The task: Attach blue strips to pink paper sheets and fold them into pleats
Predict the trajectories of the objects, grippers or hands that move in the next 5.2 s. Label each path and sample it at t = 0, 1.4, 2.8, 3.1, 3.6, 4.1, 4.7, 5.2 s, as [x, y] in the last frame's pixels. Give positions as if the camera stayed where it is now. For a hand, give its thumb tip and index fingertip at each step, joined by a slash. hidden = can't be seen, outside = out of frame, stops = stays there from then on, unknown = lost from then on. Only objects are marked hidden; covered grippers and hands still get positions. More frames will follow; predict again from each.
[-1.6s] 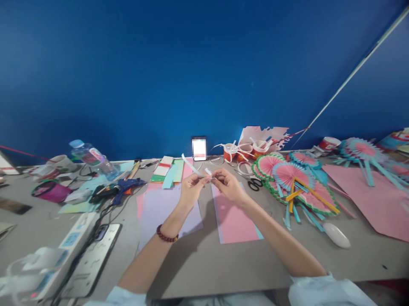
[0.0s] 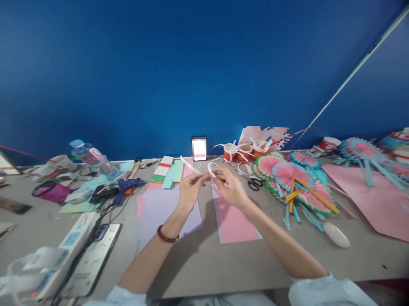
light blue paper strip: [194, 170] [198, 186] [200, 184] [199, 187] [196, 187] [194, 187] stops
thin roll of double-sided tape: [213, 172] [223, 163] [217, 166] [216, 167] [215, 168] stops
right hand: [215, 179]/[212, 172] [221, 177]/[220, 165] [216, 180]/[213, 170] [215, 180]/[212, 169] stops

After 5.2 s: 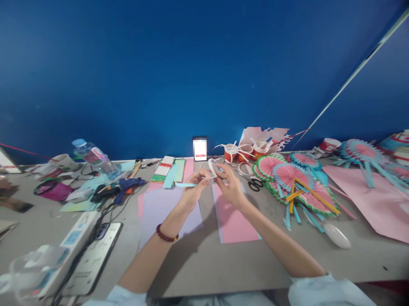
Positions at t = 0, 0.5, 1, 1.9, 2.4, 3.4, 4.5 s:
light blue paper strip: [194, 184] [193, 185] [193, 185] [192, 182] [202, 176] [198, 172] [197, 172]
thin roll of double-sided tape: [215, 170] [216, 170] [217, 171] [216, 178] [218, 183] [217, 184] [219, 187]
left hand: [210, 177]/[209, 181] [209, 177]/[208, 181] [209, 179]/[207, 182] [207, 177]/[202, 169] [211, 181]/[205, 176] [209, 176]/[209, 175] [209, 177]/[208, 179]
right hand: [217, 178]/[215, 166] [217, 178]/[215, 167] [218, 178]/[215, 167] [214, 179]/[213, 176] [216, 176]/[217, 178] stops

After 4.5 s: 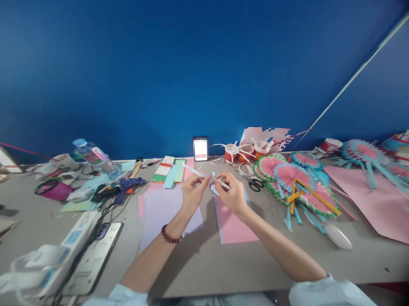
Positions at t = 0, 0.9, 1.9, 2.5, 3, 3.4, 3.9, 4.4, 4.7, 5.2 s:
light blue paper strip: [197, 173] [202, 175] [194, 169] [198, 171] [197, 170] [197, 170] [197, 170] [197, 170] [196, 169] [192, 166]
thin roll of double-sided tape: [219, 187] [220, 186] [218, 191] [219, 192] [218, 196] [217, 200] [218, 198] [218, 197] [219, 196] [222, 197]
left hand: [210, 177]/[208, 180] [212, 179]/[211, 180] [203, 172]/[199, 173] [212, 177]/[209, 176] [209, 175]/[207, 175] [208, 175]/[206, 176] [207, 175]/[206, 175] [207, 175]/[207, 174] [206, 175]/[206, 174] [201, 170]/[200, 171]
right hand: [216, 181]/[216, 180] [217, 180]/[215, 181] [218, 179]/[216, 174] [216, 179]/[220, 169] [217, 179]/[215, 172] [215, 181]/[210, 176] [214, 181]/[210, 176] [214, 181]/[210, 176] [216, 180]/[212, 172] [219, 177]/[218, 186]

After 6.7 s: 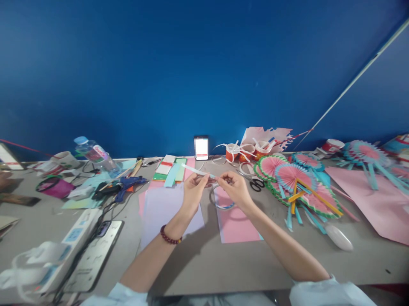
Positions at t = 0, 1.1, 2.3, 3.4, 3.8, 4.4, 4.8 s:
left hand: [211, 174]/[209, 176] [212, 175]/[209, 177] [211, 175]/[206, 170] [213, 176]/[211, 174] [216, 179]/[215, 180] [218, 181]/[217, 181] [210, 174]/[213, 176]

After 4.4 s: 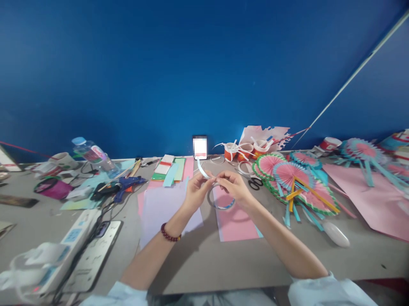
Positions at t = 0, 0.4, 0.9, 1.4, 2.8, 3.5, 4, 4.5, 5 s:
light blue paper strip: [203, 172] [194, 171] [203, 172] [200, 171] [201, 167] [209, 173] [202, 169] [198, 170] [196, 172]
thin roll of double-sided tape: [222, 196] [223, 196] [225, 190] [225, 173] [213, 168] stops
left hand: [216, 180]/[215, 180] [207, 173]/[210, 175] [211, 175]/[211, 179] stops
right hand: [217, 179]/[217, 182] [220, 172]/[220, 176] [225, 170]/[222, 167] [228, 169]/[223, 158] [212, 175]/[210, 179] stops

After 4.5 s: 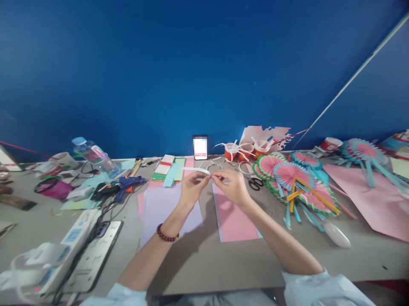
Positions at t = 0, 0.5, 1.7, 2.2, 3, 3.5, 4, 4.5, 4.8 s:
light blue paper strip: [199, 170] [197, 172] [203, 171] [204, 172] [196, 168] [194, 170] [199, 169] [223, 179] [220, 194]
white tape backing strip: hidden hidden hidden hidden hidden hidden [213, 166] [237, 149] [233, 134]
left hand: [211, 177]/[209, 177] [211, 178]/[211, 177] [210, 178]/[208, 181] [209, 177]/[207, 180] [208, 177]/[207, 178] [208, 179]/[210, 180] [209, 181]/[211, 181] [218, 195]/[218, 196] [221, 199]/[219, 202]
right hand: [214, 177]/[210, 177] [215, 176]/[211, 178] [234, 146]/[233, 148] [235, 147]/[231, 146] [214, 175]/[208, 175] [216, 177]/[208, 178] [220, 170]/[215, 171] [243, 143]/[240, 143] [247, 133]/[244, 134]

